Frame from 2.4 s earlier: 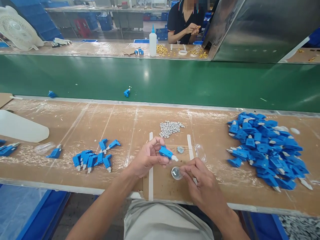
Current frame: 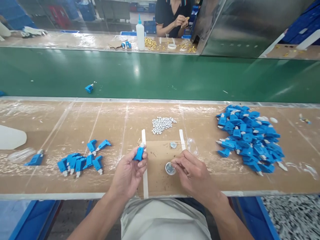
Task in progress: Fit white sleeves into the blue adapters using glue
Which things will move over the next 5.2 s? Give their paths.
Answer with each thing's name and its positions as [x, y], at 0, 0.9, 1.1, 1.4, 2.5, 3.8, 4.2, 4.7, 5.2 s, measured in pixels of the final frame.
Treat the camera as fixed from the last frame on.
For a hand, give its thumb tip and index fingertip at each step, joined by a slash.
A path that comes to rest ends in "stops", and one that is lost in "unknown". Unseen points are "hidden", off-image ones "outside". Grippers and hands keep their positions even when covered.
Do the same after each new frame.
blue adapter with white tip: [139, 153] [168, 167] [170, 168] [170, 169] [152, 159] [165, 157] [165, 159] [168, 160] [171, 163]
thin wooden glue stick: [173, 165] [184, 160] [180, 161] [178, 161] [180, 142] stops
small white sleeve: hidden hidden hidden hidden hidden [183, 148] [190, 152] [185, 160] [177, 156]
left hand: [142, 150]/[146, 148] [166, 159]/[173, 161] [169, 161]/[175, 166] [169, 161]/[175, 169] [149, 151]/[155, 153] [163, 149]/[170, 154] [165, 151]/[171, 154] [168, 152]/[175, 157] [170, 156]/[177, 158]
right hand: [177, 162]/[172, 167] [196, 157]/[192, 158] [190, 161]/[186, 160] [187, 162]/[182, 160] [182, 142]/[180, 140] [184, 148]/[181, 146] [190, 154]/[186, 151] [186, 160]/[184, 161] [178, 157]/[176, 160]

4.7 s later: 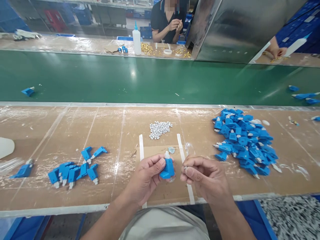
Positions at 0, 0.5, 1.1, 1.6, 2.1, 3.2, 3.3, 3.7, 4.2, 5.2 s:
blue adapter with white tip: [167, 167] [171, 170] [169, 169] [174, 164] hidden [115, 95] stops
blue adapter with white tip: hidden hidden hidden hidden hidden [161, 152] [156, 155] [155, 160] [156, 160] [166, 173]
thin wooden glue stick: [178, 149] [178, 149] [178, 149] [178, 149] [178, 149] [178, 149] [178, 149] [170, 175] [176, 172] [174, 166]
small white sleeve: [185, 168] [176, 164] hidden hidden hidden hidden hidden hidden hidden hidden
left hand: [167, 159]/[175, 164] [169, 164]/[177, 165] [170, 164]/[175, 168] [177, 155]/[181, 162] [165, 89]/[161, 90] [164, 149]/[164, 150] [159, 154]/[159, 153] [155, 160]/[155, 159] [154, 159]/[155, 160] [166, 169]/[172, 164]
right hand: [186, 168]/[184, 169] [178, 165]/[176, 168] [175, 165]/[174, 169] [184, 160]/[186, 163] [218, 170]/[216, 177] [176, 171]/[176, 171] [173, 170]/[174, 172] [175, 175]/[170, 179] [181, 168]/[179, 170] [182, 167]/[180, 166]

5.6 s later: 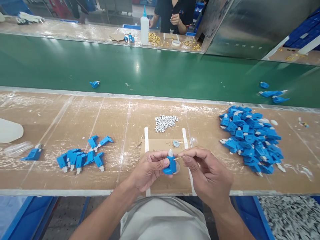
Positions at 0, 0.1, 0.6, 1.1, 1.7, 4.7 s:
blue adapter with white tip: [170, 165] [168, 162] [157, 159] [152, 157] [151, 157] [173, 166]
thin wooden glue stick: [178, 158] [181, 156] [182, 143] [178, 141] stops
small white sleeve: hidden hidden hidden hidden [175, 120] [202, 163]
left hand: [171, 160]/[177, 156] [167, 159]/[173, 154] [157, 155]/[162, 150] [152, 154]/[157, 149] [151, 154]/[157, 149] [169, 161]/[173, 156]
right hand: [188, 157]/[186, 156] [192, 156]/[191, 154] [186, 142]/[184, 140] [177, 120]/[175, 123] [177, 121]/[177, 124] [204, 162]/[197, 163]

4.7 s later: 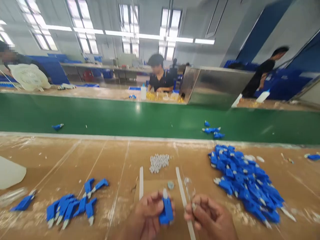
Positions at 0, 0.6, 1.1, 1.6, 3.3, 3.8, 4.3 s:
blue adapter with white tip: [166, 209] [168, 206] [163, 205] [170, 206] [147, 119] stops
small white sleeve: [194, 206] [176, 200] hidden hidden hidden hidden hidden
small bunch of blue adapters: [212, 131] [212, 131] [212, 131] [212, 131] [199, 128] [202, 133] [215, 140]
left hand: [163, 203]/[167, 198] [170, 205]/[174, 198] [171, 204]/[173, 197] [179, 203]/[182, 201] [209, 127]/[205, 131] [202, 122]/[201, 126] [225, 139]/[222, 141]
right hand: [193, 204]/[191, 207] [177, 203]/[177, 206] [174, 204]/[173, 206] [180, 205]/[188, 209] unknown

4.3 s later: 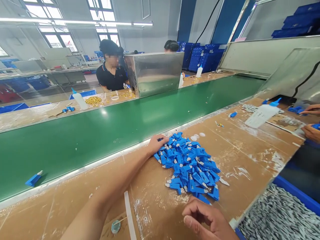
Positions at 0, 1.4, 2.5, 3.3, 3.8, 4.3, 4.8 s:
thin wooden glue stick: [122, 221] [122, 221] outside outside outside outside [116, 239]
left hand: [169, 139]/[169, 140] outside outside outside outside outside outside

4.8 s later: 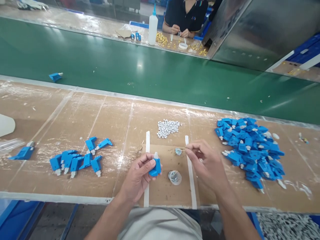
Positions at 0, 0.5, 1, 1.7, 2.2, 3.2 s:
blue adapter with white tip: [155, 167] [152, 166] [150, 165] [180, 171] [176, 171] [178, 174]
small white sleeve: hidden [156, 135] [164, 150] [191, 167] [197, 166] [195, 168]
left hand: [156, 160]/[157, 160] [152, 158]/[154, 161] [150, 159]/[153, 160] [180, 165]/[180, 164] [177, 163]/[177, 166] [179, 166]/[178, 168]
right hand: [185, 151]/[182, 152] [161, 137]/[159, 141] [166, 151]/[165, 151] [193, 167]/[190, 169] [199, 167]/[195, 163] [197, 168]/[194, 168]

